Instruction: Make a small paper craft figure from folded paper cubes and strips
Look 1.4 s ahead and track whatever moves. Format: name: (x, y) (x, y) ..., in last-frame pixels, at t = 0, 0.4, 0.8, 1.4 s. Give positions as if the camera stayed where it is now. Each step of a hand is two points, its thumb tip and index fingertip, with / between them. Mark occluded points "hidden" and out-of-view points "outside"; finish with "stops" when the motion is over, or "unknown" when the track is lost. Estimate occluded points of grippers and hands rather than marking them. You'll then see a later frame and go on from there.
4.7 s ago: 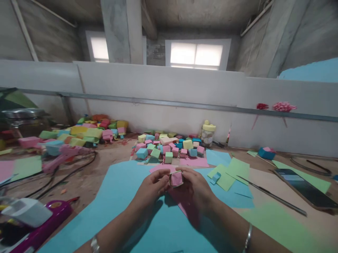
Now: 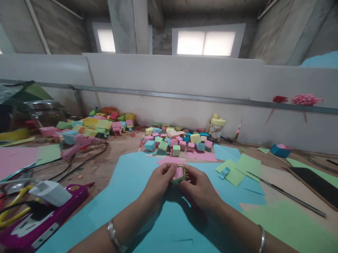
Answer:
green and pink paper cube: (178, 174) (173, 164) (192, 177) (195, 181)
left hand: (181, 165)/(182, 169) (176, 160)/(175, 156) (194, 183)/(191, 163) (200, 185)/(195, 169)
right hand: (180, 181)/(173, 168) (204, 144)/(199, 136) (211, 179)/(205, 178) (196, 189)/(198, 188)

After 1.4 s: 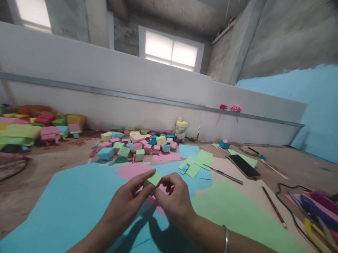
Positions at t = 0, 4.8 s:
green and pink paper cube: (154, 183) (143, 198)
small blue folded paper strip: (185, 169) (178, 213)
left hand: (156, 185)/(155, 172) (169, 229)/(172, 239)

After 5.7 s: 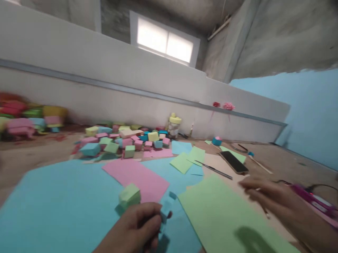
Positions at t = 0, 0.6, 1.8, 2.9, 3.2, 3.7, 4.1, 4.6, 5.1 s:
green and pink paper cube: (130, 197) (124, 200) (142, 188) (144, 191) (144, 191) (143, 192) (141, 193) (141, 193) (138, 191)
small blue folded paper strip: (167, 207) (161, 168) (168, 177) (155, 183) (153, 185) (149, 187) (149, 187) stops
left hand: (164, 218)/(162, 229) (109, 208)/(139, 165) (141, 198)/(141, 180) (148, 206)/(145, 180) (147, 205)/(145, 180) (146, 203)/(146, 179) (142, 203)/(145, 182) (141, 202)/(144, 182) (143, 199)/(146, 179)
right hand: (248, 191)/(237, 184) (163, 174)/(167, 176) (172, 184)/(167, 183) (162, 192)/(154, 188) (161, 193)/(152, 188) (158, 200)/(145, 189) (157, 203)/(145, 193) (157, 210)/(146, 193) (164, 198)/(158, 175)

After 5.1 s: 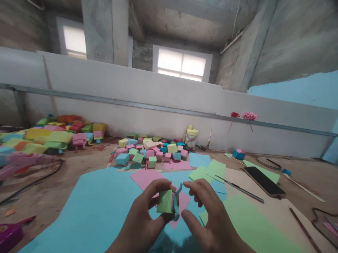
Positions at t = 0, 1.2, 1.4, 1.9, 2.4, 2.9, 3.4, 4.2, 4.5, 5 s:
green and pink paper cube: (166, 202) (168, 206) (170, 212) (174, 216) (182, 207) (178, 207) (179, 207) (181, 201) (179, 203) (171, 197)
small blue folded paper strip: (177, 202) (179, 206) (182, 211) (185, 215) (182, 218) (176, 217) (178, 219) (184, 209) (187, 213) hidden
left hand: (172, 210)/(174, 190) (172, 215)/(176, 198) (177, 217)/(179, 204) (178, 226)/(185, 206) (183, 219)/(182, 192) (173, 216)/(178, 193) (177, 216)/(178, 192) (178, 214)/(180, 202) (171, 193)/(174, 195) (174, 198)/(169, 188)
right hand: (191, 212)/(185, 188) (185, 217)/(183, 183) (183, 212)/(181, 190) (182, 223)/(177, 194) (189, 217)/(186, 185) (187, 218)/(185, 190) (188, 219)/(182, 192) (183, 212)/(182, 192) (180, 213)/(183, 196) (180, 219)/(182, 182)

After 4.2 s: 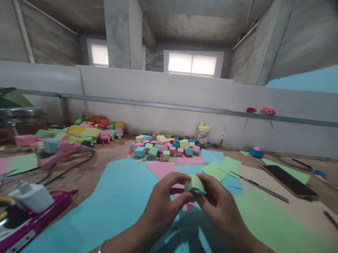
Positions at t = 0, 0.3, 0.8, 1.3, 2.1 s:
green and pink paper cube: (195, 185) (194, 186) (185, 181) (191, 186) (193, 184)
left hand: (193, 195)/(194, 185) (185, 176)/(188, 180) (189, 181)/(183, 174) (193, 191)/(193, 184) (184, 176)/(187, 177)
right hand: (197, 195)/(196, 178) (194, 195)/(197, 181) (195, 202)/(195, 170) (196, 193)/(195, 175) (204, 182)/(198, 177)

